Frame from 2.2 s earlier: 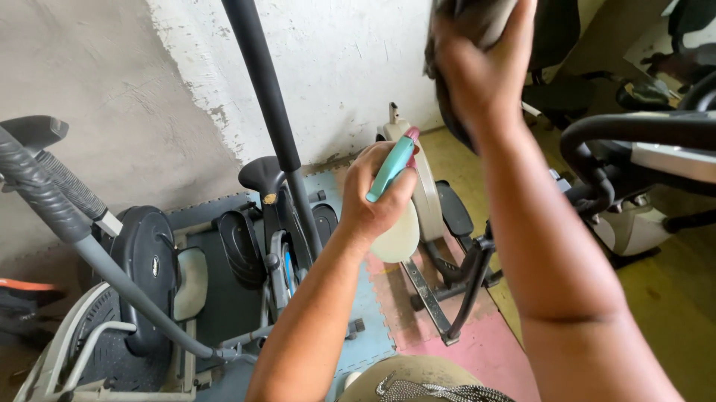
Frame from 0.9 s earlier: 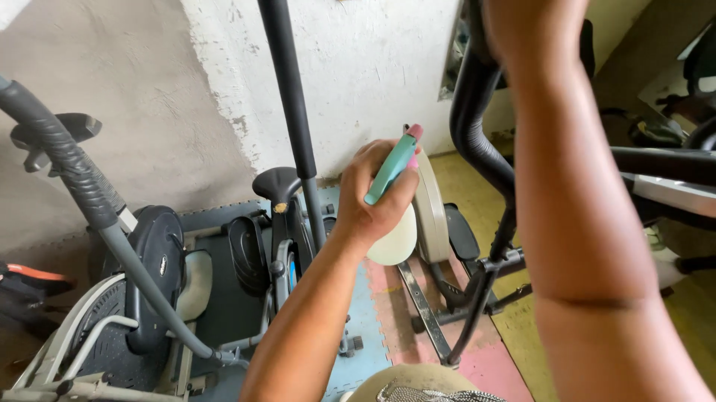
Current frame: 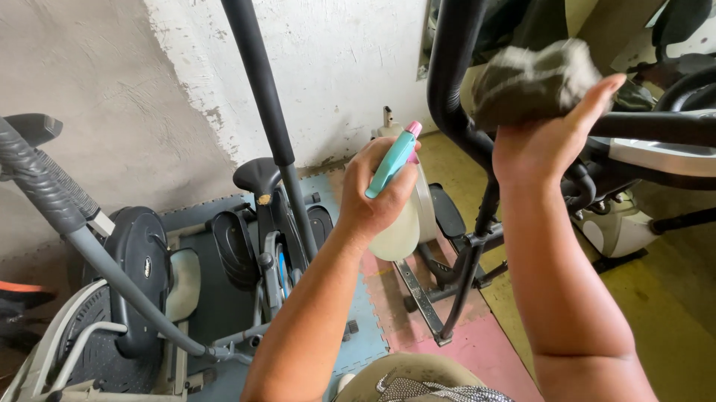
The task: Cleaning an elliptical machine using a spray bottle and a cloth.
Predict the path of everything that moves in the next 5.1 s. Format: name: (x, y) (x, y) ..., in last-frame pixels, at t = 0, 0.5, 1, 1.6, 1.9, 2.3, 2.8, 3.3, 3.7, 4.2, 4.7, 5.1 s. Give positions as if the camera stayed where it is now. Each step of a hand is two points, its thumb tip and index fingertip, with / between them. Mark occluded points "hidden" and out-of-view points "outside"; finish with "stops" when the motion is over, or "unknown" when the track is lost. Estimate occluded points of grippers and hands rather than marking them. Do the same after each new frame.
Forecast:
white spray bottle with teal and pink trigger: (393, 209) (389, 212) (394, 218) (382, 158) (381, 84) (400, 66) (385, 67) (380, 74) (370, 73) (376, 79) (405, 125) (417, 136)
dark gray-brown cloth: (531, 84) (446, 93) (444, 39) (446, 65) (437, 52) (459, 26) (465, 23) (458, 31) (445, 27) (445, 74) (445, 110) (445, 121)
left hand: (405, 169)/(412, 153) (396, 173)/(401, 152) (401, 179)/(403, 164) (409, 109)/(416, 85) (436, 33)/(435, 30) (434, 33)/(433, 30) (349, 100)/(351, 95) (328, 126)/(330, 123) (331, 138)/(333, 134) (430, 52)/(425, 52) (443, 66)/(450, 58) (445, 82)/(462, 69)
right hand: (617, 95)/(563, 66) (430, 128)/(426, 97) (453, 18)/outside (411, 74)/(469, 29) (454, 6)/(450, 3) (423, 17)/outside (429, 3)/(447, 0) (423, 14)/(439, 6) (408, 18)/(427, 9) (401, 41)/(427, 14) (421, 129)/(426, 98) (439, 116)/(454, 90)

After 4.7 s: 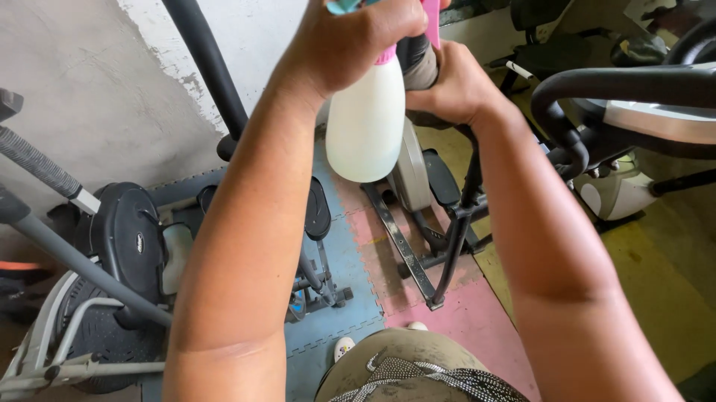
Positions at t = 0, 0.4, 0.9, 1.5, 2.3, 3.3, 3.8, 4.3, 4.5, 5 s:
white spray bottle with teal and pink trigger: (369, 95) (381, 108) (399, 169) (384, 192) (268, 47) outside (280, 47) (212, 204) (232, 244) (216, 228)
dark gray-brown cloth: (421, 74) (421, 87) (467, 128) (487, 179) outside outside outside (330, 64) (308, 102) (279, 77)
left hand: (407, 21)/(418, 11) (409, 42)/(430, 24) (424, 125)/(437, 115) (399, 144)/(400, 136) outside outside outside (188, 137)/(189, 129) (221, 186)/(220, 181) (215, 175)/(213, 169)
right hand: (394, 96)/(399, 60) (414, 81)/(429, 49) (441, 130)/(472, 107) (491, 174)/(492, 171) outside outside unknown

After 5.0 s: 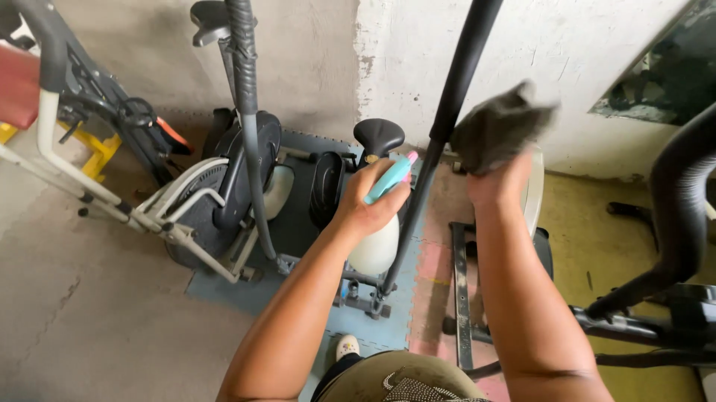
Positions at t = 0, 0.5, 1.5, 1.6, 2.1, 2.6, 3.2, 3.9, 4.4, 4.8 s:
white spray bottle with teal and pink trigger: (377, 226) (369, 168) (397, 153) (392, 151) (389, 149) (383, 153) (390, 146) (408, 126) (423, 80) (408, 92)
dark gray-brown cloth: (500, 126) outside outside outside (471, 149) (484, 47) (485, 19) outside outside outside
left hand: (406, 184)/(403, 177) (404, 130)/(406, 120) (443, 101)/(430, 100) (436, 99)/(423, 96) (426, 95)/(417, 92) (418, 102)/(412, 95) (426, 95)/(421, 84) (452, 64)/(446, 53) outside (459, 14)/(446, 9)
right hand: (510, 133)/(487, 117) outside outside outside (485, 131)/(474, 122) (439, 99)/(442, 70) (454, 74)/(452, 38) (469, 17)/outside outside unknown

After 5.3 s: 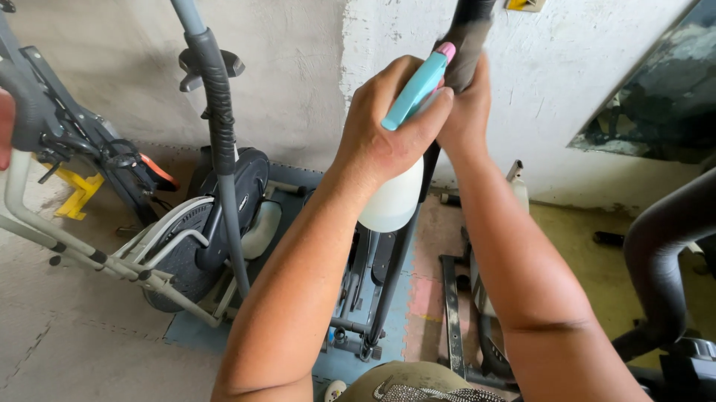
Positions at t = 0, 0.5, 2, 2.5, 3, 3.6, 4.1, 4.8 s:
white spray bottle with teal and pink trigger: (396, 163) (398, 172) (385, 166) (384, 175) (390, 195) (375, 263) (373, 281) (363, 297)
dark gray-brown cloth: (465, 56) (426, 201) hidden hidden hidden (440, 195) (446, 198) (439, 213)
left hand: (443, 95)/(434, 87) (443, 106)/(434, 102) (433, 97)/(425, 91) (430, 104)/(421, 96) (437, 129)/(429, 119) (413, 222)/(410, 210) (410, 245)/(406, 235) (399, 268)/(400, 258)
right hand: (429, 73)/(452, 50) (402, 207)/(402, 204) unknown

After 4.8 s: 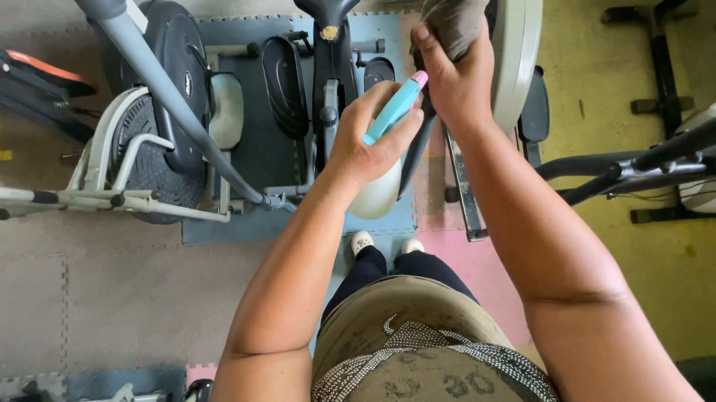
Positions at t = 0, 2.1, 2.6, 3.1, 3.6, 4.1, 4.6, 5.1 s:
white spray bottle with teal and pink trigger: (378, 163) (426, 227) (395, 235) (374, 243) (372, 234) (378, 229) (380, 228) (376, 235)
dark gray-brown cloth: (450, 25) (422, 108) (417, 131) (462, 33) (411, 167) (413, 209) (400, 184) (407, 152)
left hand: (417, 113)/(414, 101) (441, 190)/(428, 178) (409, 205)/(399, 193) (392, 209)/(387, 199) stops
right hand: (419, 42)/(436, 30) (438, 151)/(412, 127) (415, 176)/(410, 138) (448, 78)/(457, 32) (399, 188)/(409, 163) (432, 200)/(421, 196) (413, 171)/(407, 165) (420, 148)/(409, 139)

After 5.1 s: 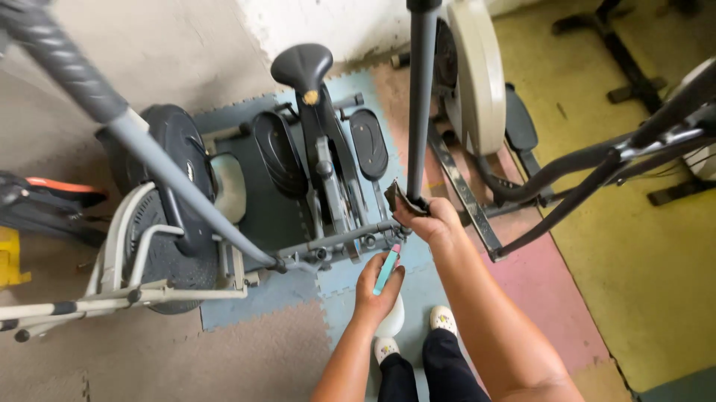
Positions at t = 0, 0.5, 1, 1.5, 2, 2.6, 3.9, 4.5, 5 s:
white spray bottle with teal and pink trigger: (388, 298) (376, 301) (380, 228) (397, 141) (359, 164) (318, 81) outside outside outside
dark gray-brown cloth: (405, 203) (498, 97) (431, 99) (411, 28) (429, 73) outside outside outside outside
left hand: (399, 269)/(395, 259) (395, 261)/(390, 249) (403, 185)/(397, 172) (420, 93)/(410, 79) (403, 115)/(397, 94) (356, 16)/outside outside outside outside
right hand: (416, 198)/(404, 191) (471, 156)/(513, 104) (424, 138)/(414, 94) (421, 74)/(399, 35) (442, 101)/(410, 83) outside outside outside outside

